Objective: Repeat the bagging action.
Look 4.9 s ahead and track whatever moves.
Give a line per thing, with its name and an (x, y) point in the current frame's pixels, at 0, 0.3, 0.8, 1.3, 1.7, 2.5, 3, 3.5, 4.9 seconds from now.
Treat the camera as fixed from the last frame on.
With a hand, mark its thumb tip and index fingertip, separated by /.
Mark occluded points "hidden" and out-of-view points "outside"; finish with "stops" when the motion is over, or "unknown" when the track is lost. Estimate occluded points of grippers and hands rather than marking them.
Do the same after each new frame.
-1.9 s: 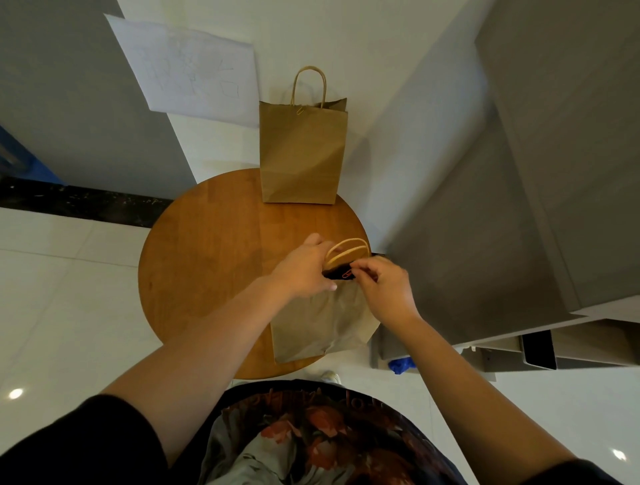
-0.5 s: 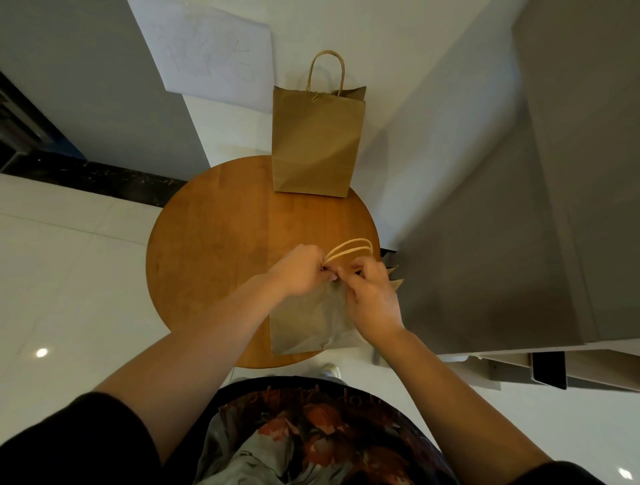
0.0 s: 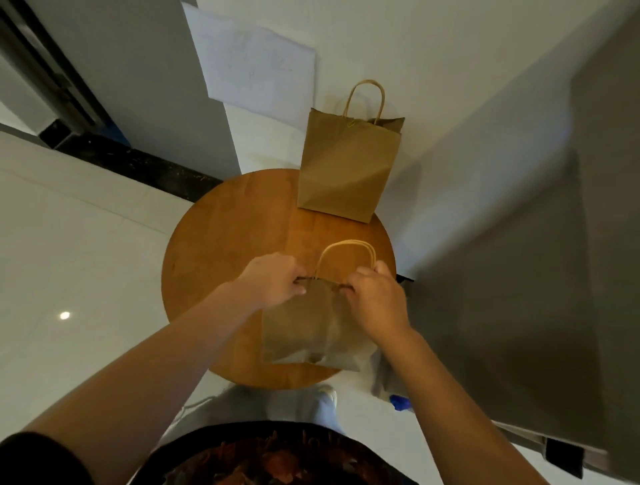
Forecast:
brown paper bag with handles: (318, 320) (280, 246) (252, 157) (249, 141) (263, 141) (266, 134) (274, 147) (273, 156) (276, 167)
brown paper bag with handles: (348, 166) (348, 166) (348, 166) (348, 166) (348, 166) (348, 166) (345, 160) (353, 173) (351, 182)
left hand: (307, 285)/(295, 294) (255, 198)/(260, 197) (218, 101)/(225, 103) (216, 80)/(224, 84) (231, 94)/(240, 92) (231, 93)/(235, 70) (260, 95)/(260, 103) (266, 106)/(261, 113) (256, 114)/(257, 114)
right hand: (340, 278)/(342, 279) (295, 199)/(297, 204) (259, 108)/(264, 118) (261, 90)/(266, 98) (278, 97)/(281, 107) (297, 103)/(305, 100) (345, 133)/(380, 115) (375, 140)/(370, 145) (375, 141)/(372, 154)

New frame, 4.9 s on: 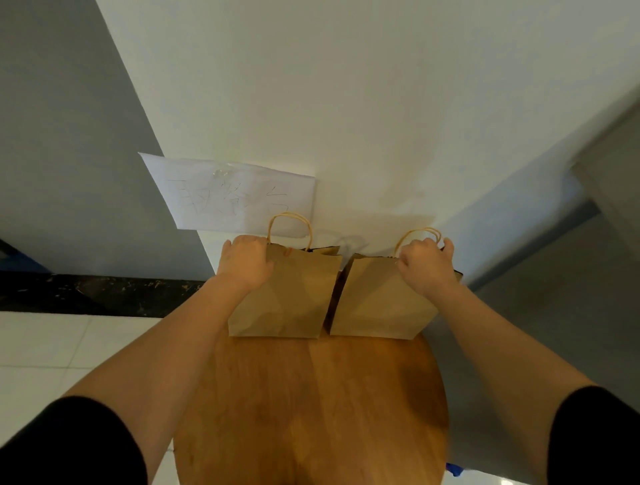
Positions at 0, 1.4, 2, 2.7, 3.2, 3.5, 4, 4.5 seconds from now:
brown paper bag with handles: (287, 293) (331, 354) stops
brown paper bag with handles: (386, 297) (414, 327) stops
left hand: (264, 255)/(262, 252) outside outside outside unknown
right hand: (406, 255)/(405, 267) outside outside outside unknown

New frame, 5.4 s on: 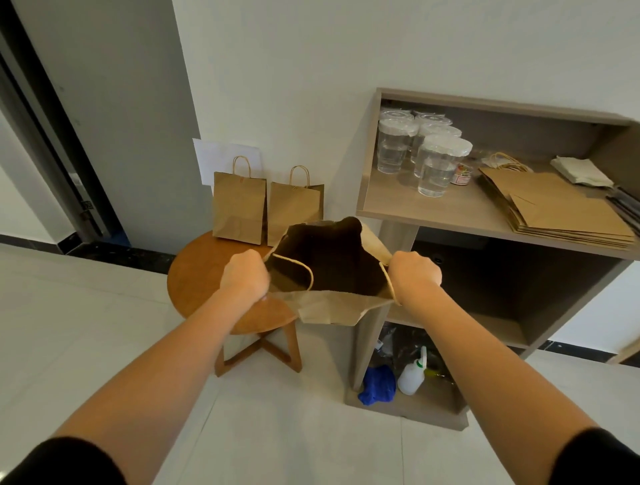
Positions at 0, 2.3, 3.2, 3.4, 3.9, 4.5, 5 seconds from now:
brown paper bag with handles: (328, 275) (281, 258) (286, 242) (286, 242) (277, 240) (288, 254) (290, 271)
clear lidded plastic cup of water: (440, 165) (432, 166) (400, 120) (364, 92) (291, 175) (309, 196) (288, 237)
left hand: (263, 272)/(260, 273) (267, 236)/(253, 237) (324, 167)/(322, 165) (315, 161)/(314, 161) (261, 212)/(267, 215) (282, 249)/(283, 230) (279, 259)/(285, 230)
right hand: (394, 275)/(395, 274) (423, 143)/(449, 135) (391, 101)/(413, 86) (355, 68)/(375, 51) (281, 163)/(300, 152) (296, 194)/(317, 182) (278, 243)/(285, 227)

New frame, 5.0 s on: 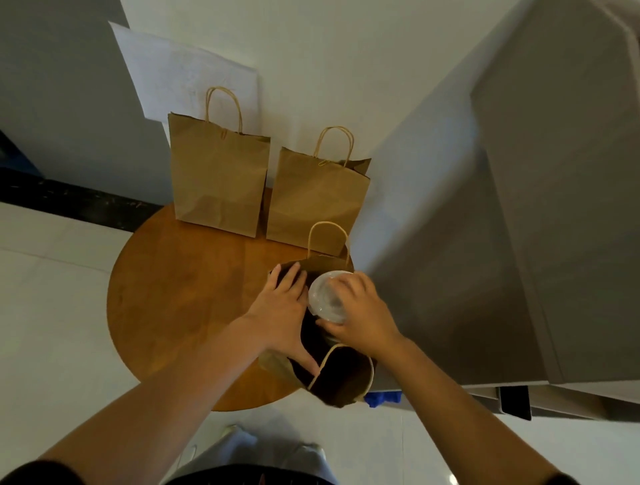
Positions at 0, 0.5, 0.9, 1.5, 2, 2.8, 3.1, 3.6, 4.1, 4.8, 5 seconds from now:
brown paper bag with handles: (325, 340) (323, 330) (315, 335) (312, 322) (342, 342) stops
clear lidded plastic cup of water: (330, 296) (306, 318) (291, 314) (296, 328) (296, 328) hidden hidden hidden hidden hidden hidden
left hand: (324, 361)/(323, 277) (303, 356)/(297, 284) (296, 356)/(295, 279) (295, 323)/(285, 270) (426, 298)/(409, 304) outside outside outside outside outside outside
right hand: (316, 317)/(324, 276) (296, 344)/(291, 302) (278, 361)/(289, 315) (295, 308)/(299, 294) (406, 317)/(395, 304) outside outside outside outside outside outside

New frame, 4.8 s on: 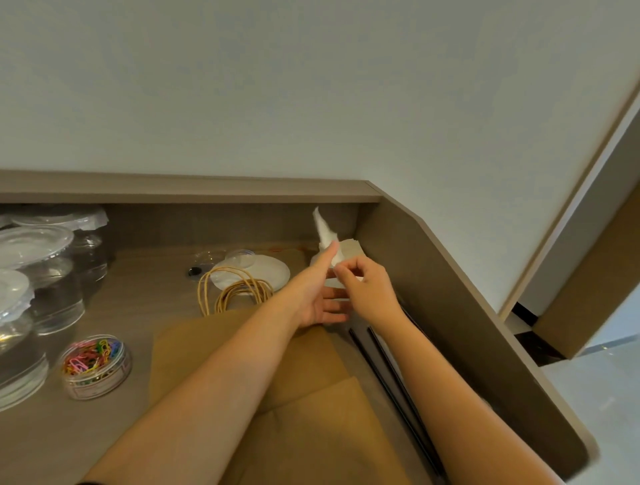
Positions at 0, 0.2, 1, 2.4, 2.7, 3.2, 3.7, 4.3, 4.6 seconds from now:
white paper napkin: (328, 240) (334, 271) (351, 261) (356, 288) (325, 283) (331, 303) outside hidden hidden
wrapped black straw: (402, 385) (402, 385) (402, 385) (402, 385) (402, 385) (410, 385) (226, 464) hidden hidden
left hand: (341, 247)/(352, 271) (331, 270)/(340, 275) (338, 246)/(341, 252) (350, 262)/(348, 272) (323, 273)/(316, 267) (323, 287)/(314, 282) (197, 448)/(208, 421) unknown
right hand: (336, 263)/(332, 269) (355, 263)/(349, 271) (371, 261)/(362, 263) (376, 274)/(373, 269) (371, 332)/(389, 341) (384, 334)/(414, 344) (189, 406)/(198, 444) unknown

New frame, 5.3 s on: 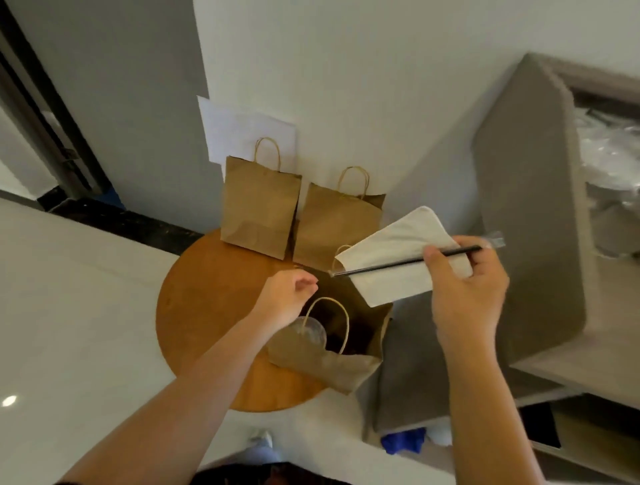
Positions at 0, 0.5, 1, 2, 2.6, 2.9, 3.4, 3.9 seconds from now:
white paper napkin: (403, 257) (359, 310) (353, 322) hidden hidden hidden hidden hidden
wrapped black straw: (415, 260) (364, 317) hidden hidden hidden hidden hidden hidden
left hand: (315, 281)/(318, 276) (342, 291)/(345, 290) (413, 275)/(418, 273) outside outside outside outside outside
right hand: (428, 240)/(445, 237) (365, 304)/(369, 305) (408, 285)/(409, 280) outside outside outside outside outside

